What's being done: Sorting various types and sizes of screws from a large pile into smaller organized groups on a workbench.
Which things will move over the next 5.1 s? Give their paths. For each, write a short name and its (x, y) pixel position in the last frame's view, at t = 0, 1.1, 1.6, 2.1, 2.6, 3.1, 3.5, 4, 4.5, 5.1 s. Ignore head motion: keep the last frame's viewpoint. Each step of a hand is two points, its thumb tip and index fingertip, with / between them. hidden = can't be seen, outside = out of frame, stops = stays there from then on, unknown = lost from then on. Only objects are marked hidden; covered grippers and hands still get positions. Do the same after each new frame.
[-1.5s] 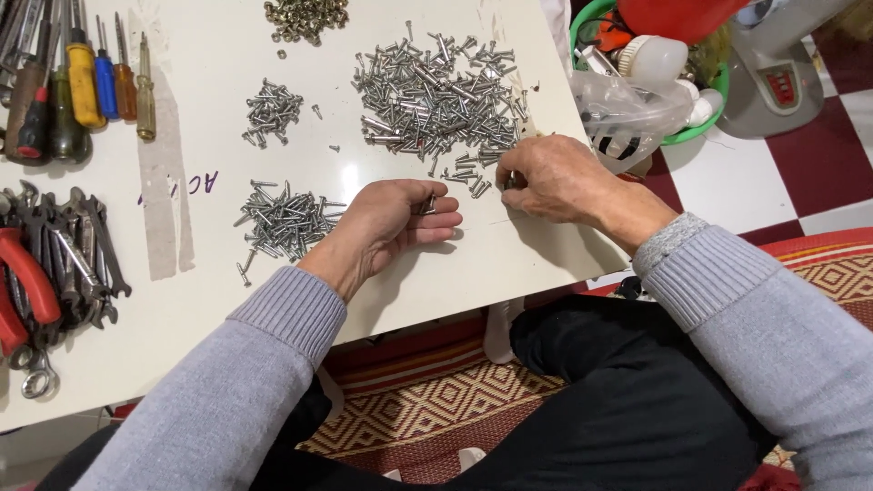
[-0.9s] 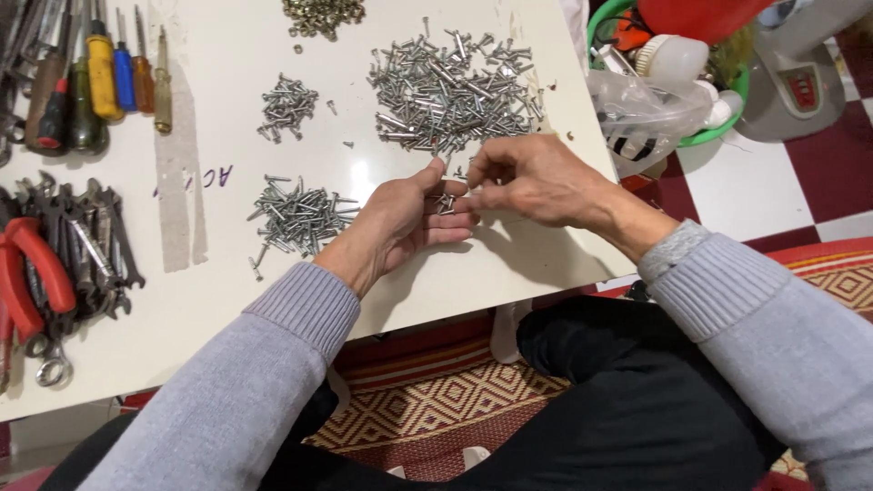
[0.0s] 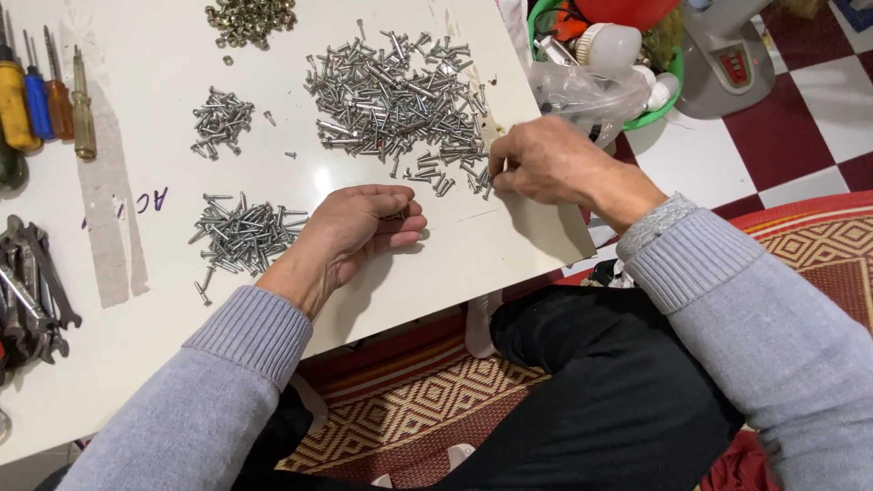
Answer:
handful of short silver screws: (402, 214) (399, 215) (403, 213) (403, 216) (402, 216) (402, 215) (389, 203) (214, 114) hidden hidden
left hand: (404, 200)/(412, 197) (402, 192)/(413, 201) (384, 162)/(421, 200) (405, 187)/(420, 204) (393, 171)/(418, 202) (387, 168)/(418, 201) (390, 185)/(402, 184) (193, 109)/(215, 99) (167, 108)/(178, 99) (188, 133)/(203, 96)
right hand: (506, 183)/(497, 182) (499, 177)/(492, 177) (426, 202)/(414, 201) (483, 156)/(474, 154) (470, 165)/(469, 163) (429, 191)/(440, 187) (428, 178)/(419, 160) (440, 172)/(438, 162) (443, 169)/(444, 163) (447, 169)/(449, 162)

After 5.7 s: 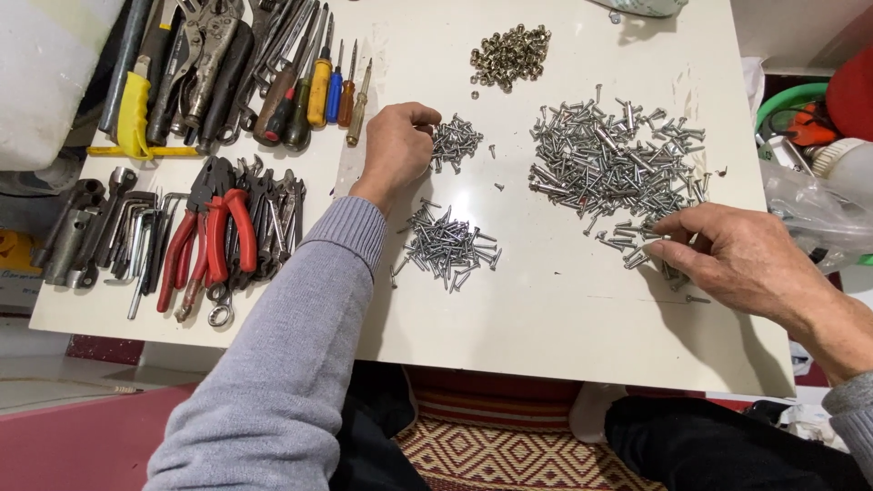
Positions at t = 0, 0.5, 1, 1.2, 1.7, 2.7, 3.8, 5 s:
left hand: (414, 147)/(441, 118) (432, 129)/(423, 116) (447, 137)/(443, 116) (452, 141)/(448, 119) (454, 140)/(446, 116) (423, 146)/(431, 134) (419, 167)/(434, 156) (445, 126)/(440, 123)

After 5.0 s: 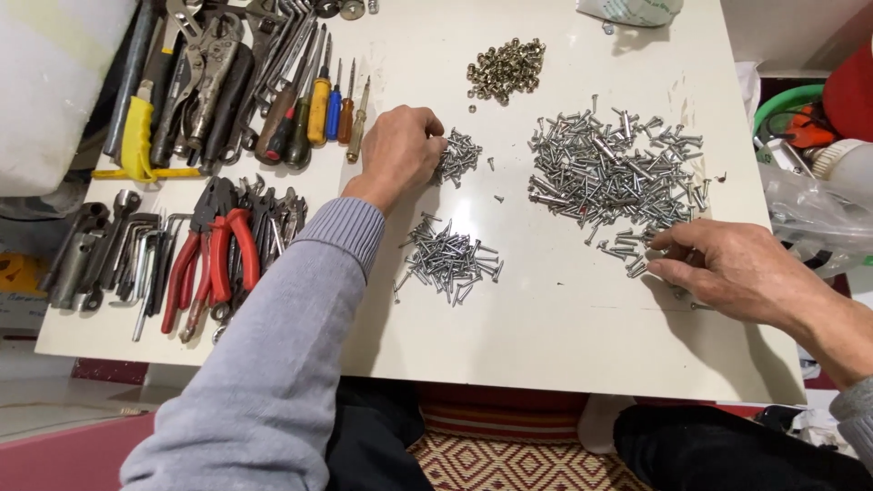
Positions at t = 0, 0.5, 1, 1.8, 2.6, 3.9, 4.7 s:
left hand: (444, 139)/(439, 136) (450, 138)/(446, 136) (446, 135)/(441, 142) (425, 202)/(421, 210) (439, 156)/(428, 163) (438, 232)/(438, 226) (447, 151)/(456, 139)

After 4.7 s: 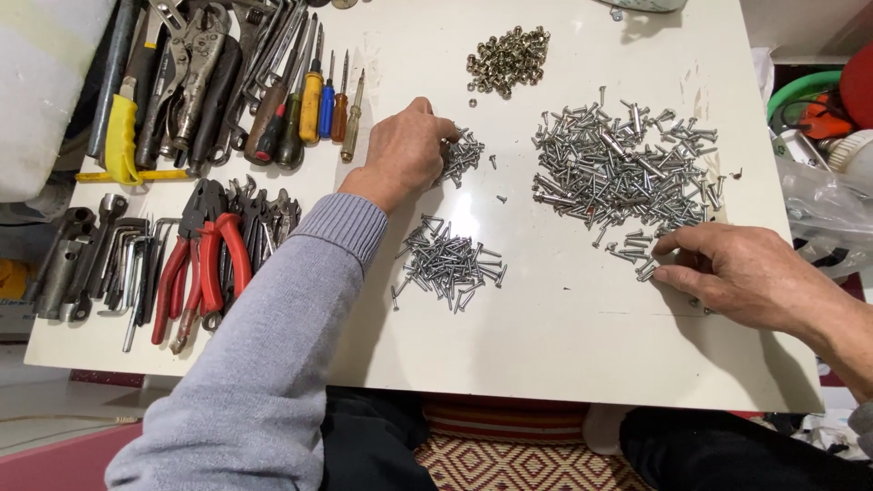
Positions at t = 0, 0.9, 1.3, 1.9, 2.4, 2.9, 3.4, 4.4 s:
left hand: (446, 148)/(455, 136) (449, 136)/(454, 124) (445, 149)/(448, 147) (444, 148)/(449, 154) (453, 146)/(452, 151) (446, 196)/(448, 198) (417, 211)/(423, 208) (420, 204)/(426, 183)
right hand: (660, 273)/(658, 257) (659, 274)/(657, 259) (659, 274)/(658, 260) (659, 273)/(659, 260) (638, 243)/(639, 223) (489, 183)/(486, 178) (463, 157)/(451, 161) (449, 158)/(452, 159)

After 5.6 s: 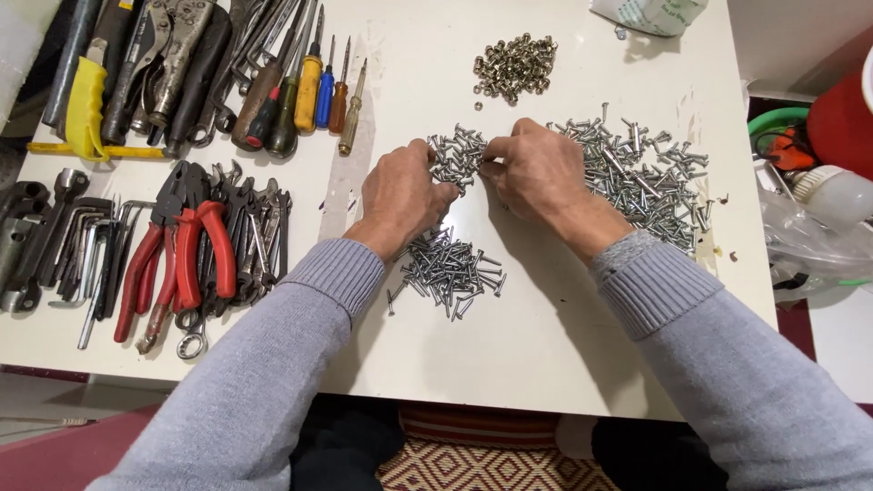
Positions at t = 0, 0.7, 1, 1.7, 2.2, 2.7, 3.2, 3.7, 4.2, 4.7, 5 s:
left hand: (451, 194)/(428, 163) (445, 190)/(422, 150) (438, 185)/(428, 145) (421, 155)/(425, 136) (441, 132)/(454, 135) (450, 136)/(455, 136) (456, 139)/(450, 134) (454, 122)/(459, 112) (455, 139)/(455, 133) (408, 153)/(406, 133) (384, 168)/(385, 160)
right hand: (493, 164)/(485, 158) (486, 168)/(488, 157) (480, 170)/(485, 154) (614, 229)/(617, 206) (641, 275)/(636, 243) (646, 270)/(639, 241) (644, 273)/(638, 242) (640, 279)/(632, 246) stops

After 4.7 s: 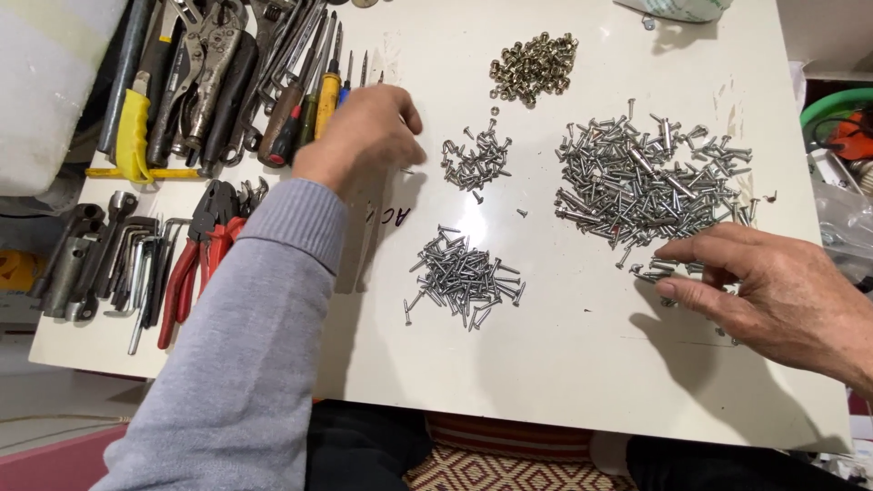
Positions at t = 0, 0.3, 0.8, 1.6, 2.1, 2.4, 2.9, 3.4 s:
left hand: (424, 162)/(421, 142) (402, 177)/(403, 170) (408, 180)/(412, 176) (480, 193)/(458, 180) (486, 204)/(452, 183) (489, 185)/(449, 173) (493, 142)/(472, 161) (566, 296)/(582, 320)
right hand: (668, 290)/(661, 254) (667, 291)/(660, 255) (667, 296)/(660, 257) (671, 294)/(664, 256) (671, 293)/(664, 256) (675, 291)/(669, 255) (711, 247)/(699, 234) (636, 230)/(639, 208)

